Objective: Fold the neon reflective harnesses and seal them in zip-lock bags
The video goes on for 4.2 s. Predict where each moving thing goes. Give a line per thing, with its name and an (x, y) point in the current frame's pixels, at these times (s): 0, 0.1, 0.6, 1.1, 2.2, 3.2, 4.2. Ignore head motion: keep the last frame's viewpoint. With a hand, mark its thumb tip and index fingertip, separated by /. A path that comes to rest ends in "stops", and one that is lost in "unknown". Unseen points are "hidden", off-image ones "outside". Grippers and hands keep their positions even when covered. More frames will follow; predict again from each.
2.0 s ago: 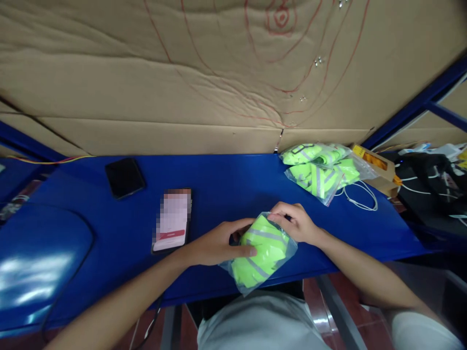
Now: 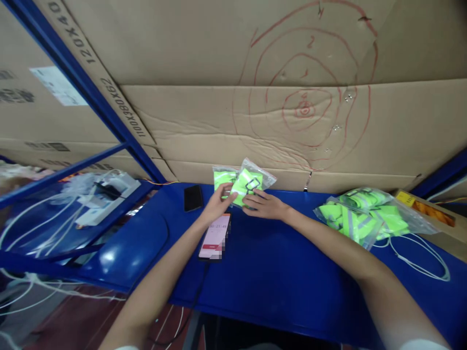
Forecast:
neon reflective harness: (247, 184) (241, 186) (244, 191) (250, 191) (252, 202) (250, 207) (268, 175)
clear zip-lock bag: (250, 181) (244, 183) (245, 188) (249, 188) (247, 199) (242, 202) (267, 171)
left hand: (236, 194)/(232, 186) (238, 196)/(235, 188) (242, 199)/(240, 193) (242, 199)/(240, 208) (247, 207)/(248, 208) (244, 206)/(243, 211) (253, 214)/(254, 208)
right hand: (251, 210)/(242, 215) (248, 211)/(239, 216) (257, 174)/(256, 176) (254, 186)/(255, 188) (247, 207)/(252, 209) (246, 205)/(249, 205) (267, 155)/(269, 155)

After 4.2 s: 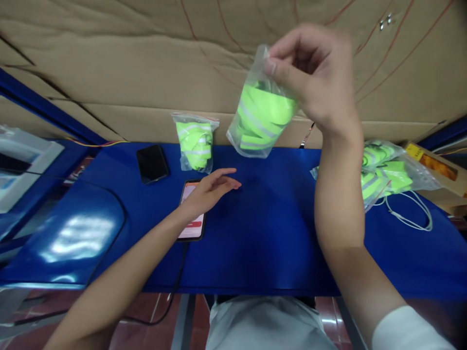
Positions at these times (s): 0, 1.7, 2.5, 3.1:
neon reflective harness: (195, 145) (185, 137) (220, 145) (217, 151)
clear zip-lock bag: (196, 142) (185, 137) (221, 143) (214, 148)
neon reflective harness: (263, 117) (254, 163) stops
clear zip-lock bag: (260, 107) (237, 137) (203, 154) (203, 154)
left hand: (238, 184)/(239, 174) (196, 134)/(153, 101) (228, 161)/(214, 159) (232, 164)/(229, 166)
right hand: (257, 77)/(260, 80) (258, 107)/(251, 110) (220, 134)/(218, 136) (221, 158)/(221, 154)

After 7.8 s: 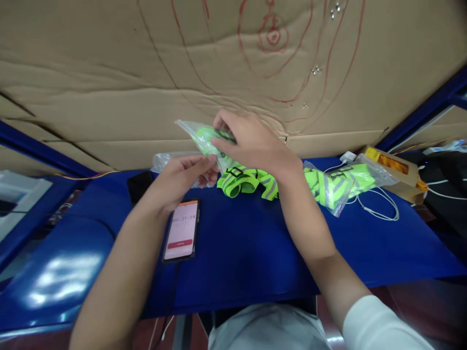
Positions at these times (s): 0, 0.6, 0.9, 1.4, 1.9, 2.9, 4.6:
neon reflective harness: (212, 141) (231, 163) (240, 169) (247, 179) (251, 179) (239, 155) (252, 159)
clear zip-lock bag: (204, 139) (221, 162) (230, 169) (238, 177) (242, 178) (232, 157) (183, 163)
left hand: (220, 157)/(218, 173) (223, 158)/(218, 166) (230, 159)/(228, 166) (243, 169)/(241, 173) (242, 172)/(241, 178) (221, 159)/(219, 163) unknown
right hand: (214, 141)/(217, 136) (223, 158)/(236, 149) (232, 168)/(244, 158) (236, 181)/(244, 179) (244, 176)/(250, 176) (238, 154)/(247, 154) (210, 154)/(215, 141)

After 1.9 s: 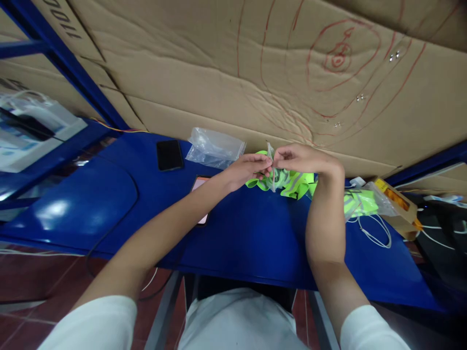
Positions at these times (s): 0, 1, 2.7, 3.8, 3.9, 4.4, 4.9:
neon reflective harness: (277, 172) (273, 149) (275, 157) stops
clear zip-lock bag: (274, 168) (272, 148) (215, 142) (202, 152) stops
neon reflective harness: (351, 204) (351, 204) (351, 204) (341, 189) (355, 189) (298, 202) (272, 197)
clear zip-lock bag: (351, 206) (351, 206) (351, 206) (343, 186) (357, 186) (300, 192) (268, 184)
left hand: (274, 163)/(270, 169) (262, 147)/(260, 150) unknown
right hand: (275, 167)/(278, 169) (275, 148)/(284, 150) (243, 141)/(250, 131) (341, 197)/(351, 195) (355, 198)/(360, 197) (312, 219)/(310, 205) (269, 226)/(267, 220)

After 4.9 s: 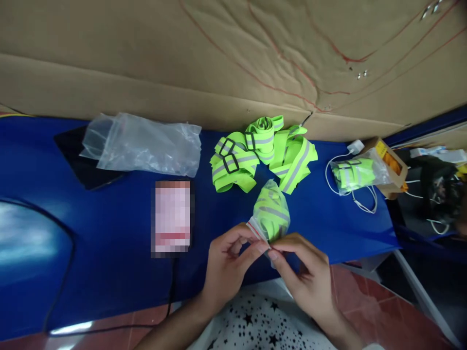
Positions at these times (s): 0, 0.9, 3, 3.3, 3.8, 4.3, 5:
neon reflective harness: (271, 214) (292, 220) (301, 147) stops
clear zip-lock bag: (269, 216) (296, 231) (135, 143) stops
neon reflective harness: (354, 174) (354, 174) (354, 174) (354, 174) (348, 180) (334, 208) (302, 218)
clear zip-lock bag: (360, 172) (360, 172) (360, 172) (360, 172) (357, 179) (336, 210) (305, 230)
left hand: (266, 242)/(263, 248) (276, 250)/(284, 256) (123, 158)/outside (188, 142)/(164, 125) (237, 202)/(233, 181) (339, 247)/(333, 246) (304, 239)/(298, 251)
right hand: (272, 256)/(270, 254) (320, 231)/(321, 227) (373, 189)/(383, 175) (352, 178)/(363, 166) (371, 179)/(383, 175) (328, 243)/(326, 237) (303, 253)/(298, 240)

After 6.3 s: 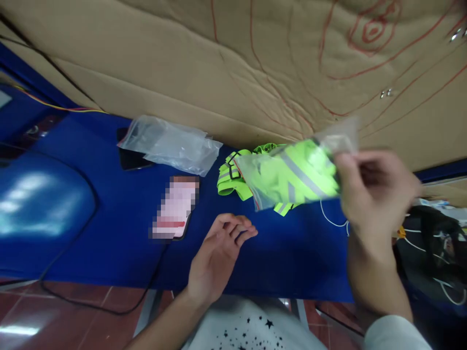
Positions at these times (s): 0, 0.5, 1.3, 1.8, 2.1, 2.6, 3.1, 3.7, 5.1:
neon reflective harness: (233, 175) (233, 175) (233, 175) (233, 175) (233, 175) (233, 175) (253, 211) (256, 239) (256, 234)
neon reflective harness: (296, 175) (300, 169) (306, 159) stops
clear zip-lock bag: (298, 169) (248, 161) (163, 148) (177, 147) stops
left hand: (225, 227)/(238, 226) (246, 230)/(248, 226) (180, 159)/(158, 144) (177, 158)/(158, 119) (198, 149)/(196, 139) (230, 166)/(226, 146) (234, 208)/(251, 200) (250, 249)/(256, 217) (262, 217)/(263, 230)

